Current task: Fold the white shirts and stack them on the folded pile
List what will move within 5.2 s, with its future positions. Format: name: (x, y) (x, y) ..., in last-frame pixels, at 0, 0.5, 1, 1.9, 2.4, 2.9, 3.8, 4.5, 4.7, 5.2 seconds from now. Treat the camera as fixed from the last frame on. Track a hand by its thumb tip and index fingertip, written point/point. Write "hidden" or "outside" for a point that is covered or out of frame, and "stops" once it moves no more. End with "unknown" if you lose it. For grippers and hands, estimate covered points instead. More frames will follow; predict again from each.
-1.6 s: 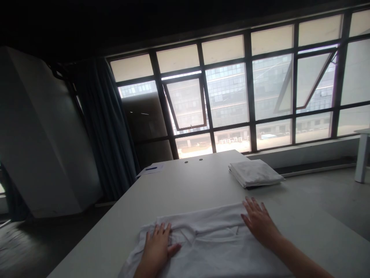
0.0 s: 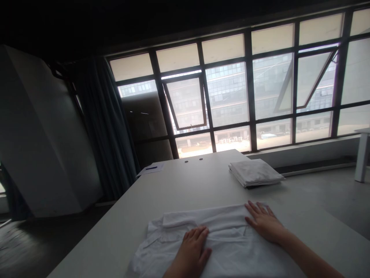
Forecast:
white shirt: (222, 246) (222, 246) (222, 246) (217, 240) (226, 238) (240, 241) (240, 242) stops
left hand: (209, 252)/(211, 232) (203, 242)/(202, 224) (161, 234)/(152, 227) (153, 227)/(154, 229) (166, 212)/(171, 214) (212, 258)/(210, 235) (185, 276)/(191, 259) outside/(185, 277) outside (189, 257)/(183, 266)
right hand: (246, 218)/(246, 206) (226, 252)/(219, 228) (230, 256)/(222, 228) (179, 260)/(184, 225) (197, 202)/(194, 208) (206, 194)/(209, 205) (199, 264)/(202, 259) outside/(209, 272) outside/(209, 276) outside

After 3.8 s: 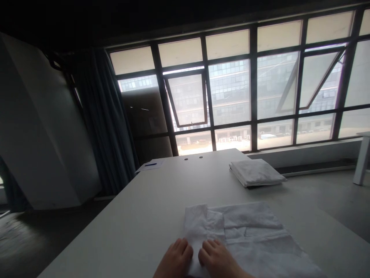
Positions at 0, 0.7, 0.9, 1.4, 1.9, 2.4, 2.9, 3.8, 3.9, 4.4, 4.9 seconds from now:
white shirt: (243, 244) (244, 246) (243, 246) (244, 244) (239, 239) (240, 240) (240, 241) (240, 238) (240, 237) (238, 234) (238, 234)
left hand: (185, 276)/(190, 259) outside/(185, 277) outside (189, 257)/(183, 266) (188, 209)/(188, 214) (186, 207)/(186, 216) (186, 210)/(184, 215) (203, 226)/(196, 212) (202, 223)/(196, 209) (205, 258)/(200, 232) (196, 251)/(199, 229)
right hand: (199, 264)/(202, 260) outside/(209, 273) outside/(210, 277) outside (202, 205)/(201, 203) (202, 207)/(202, 209) (206, 210)/(203, 210) (208, 195)/(207, 197) (205, 199)/(202, 199) (203, 218)/(198, 209) (195, 220)/(195, 209)

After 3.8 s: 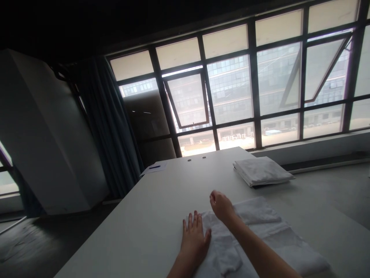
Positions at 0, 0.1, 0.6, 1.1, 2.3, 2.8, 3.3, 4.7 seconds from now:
white shirt: (247, 242) (247, 240) (245, 237) (245, 237) (237, 230) (234, 232) (233, 230) (228, 235)
left hand: (208, 230)/(200, 215) (207, 226)/(200, 212) (211, 263)/(205, 235) (202, 256)/(204, 232) (213, 254)/(220, 249) (211, 257)/(220, 243) (211, 257)/(221, 243) (231, 251)/(217, 217)
right hand: (211, 197)/(210, 199) (209, 201)/(206, 202) (207, 221)/(202, 212) (199, 223)/(199, 212) (211, 213)/(210, 204) (256, 208)/(253, 198) (263, 203)/(266, 206) (258, 205)/(258, 206)

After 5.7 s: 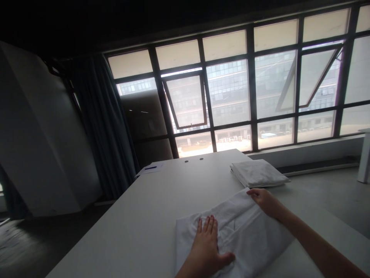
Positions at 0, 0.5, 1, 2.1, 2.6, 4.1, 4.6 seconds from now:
white shirt: (231, 236) (214, 238) (204, 241) (205, 248) (208, 248) (200, 236) (198, 225)
left hand: (234, 258)/(218, 220) (193, 203)/(198, 207) (188, 211)/(183, 214) (183, 214)/(183, 219) (184, 215)/(184, 218) (201, 232)/(194, 212) (204, 241)/(201, 239)
right hand: (252, 195)/(247, 193) (212, 198)/(205, 189) (180, 250)/(174, 237) (210, 206)/(214, 212) (212, 206)/(214, 210) (220, 204)/(221, 207) (213, 242)/(218, 233)

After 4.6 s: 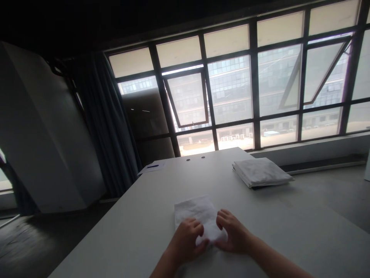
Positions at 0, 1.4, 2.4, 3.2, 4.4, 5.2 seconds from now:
white shirt: (200, 224) (203, 225) (209, 243) (208, 248) (210, 248) (208, 240)
left hand: (207, 240)/(204, 238) (213, 244)/(207, 248) outside/(209, 233) (189, 213)/(188, 211) (210, 246)/(200, 217) outside/(201, 229)
right hand: (216, 241)/(221, 232) (225, 234)/(230, 239) (215, 245)/(216, 240) (212, 239)/(207, 219) (213, 232)/(210, 215) (209, 241)/(205, 222)

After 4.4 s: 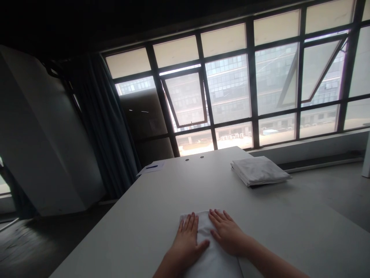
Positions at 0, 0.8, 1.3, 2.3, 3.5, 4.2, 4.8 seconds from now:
white shirt: (208, 247) (205, 240) (208, 231) (217, 219) (207, 213) (217, 234) (206, 219)
left hand: (207, 245)/(198, 217) outside/(200, 228) outside/(203, 218) (211, 243)/(210, 236) (194, 221)/(193, 214) (200, 221)/(196, 210) (210, 253)/(207, 217)
right hand: (211, 231)/(208, 214) (207, 241)/(203, 222) (218, 237)/(207, 216) (214, 230)/(216, 229) (217, 206)/(214, 210) (229, 220)/(229, 215) (228, 223)/(221, 218)

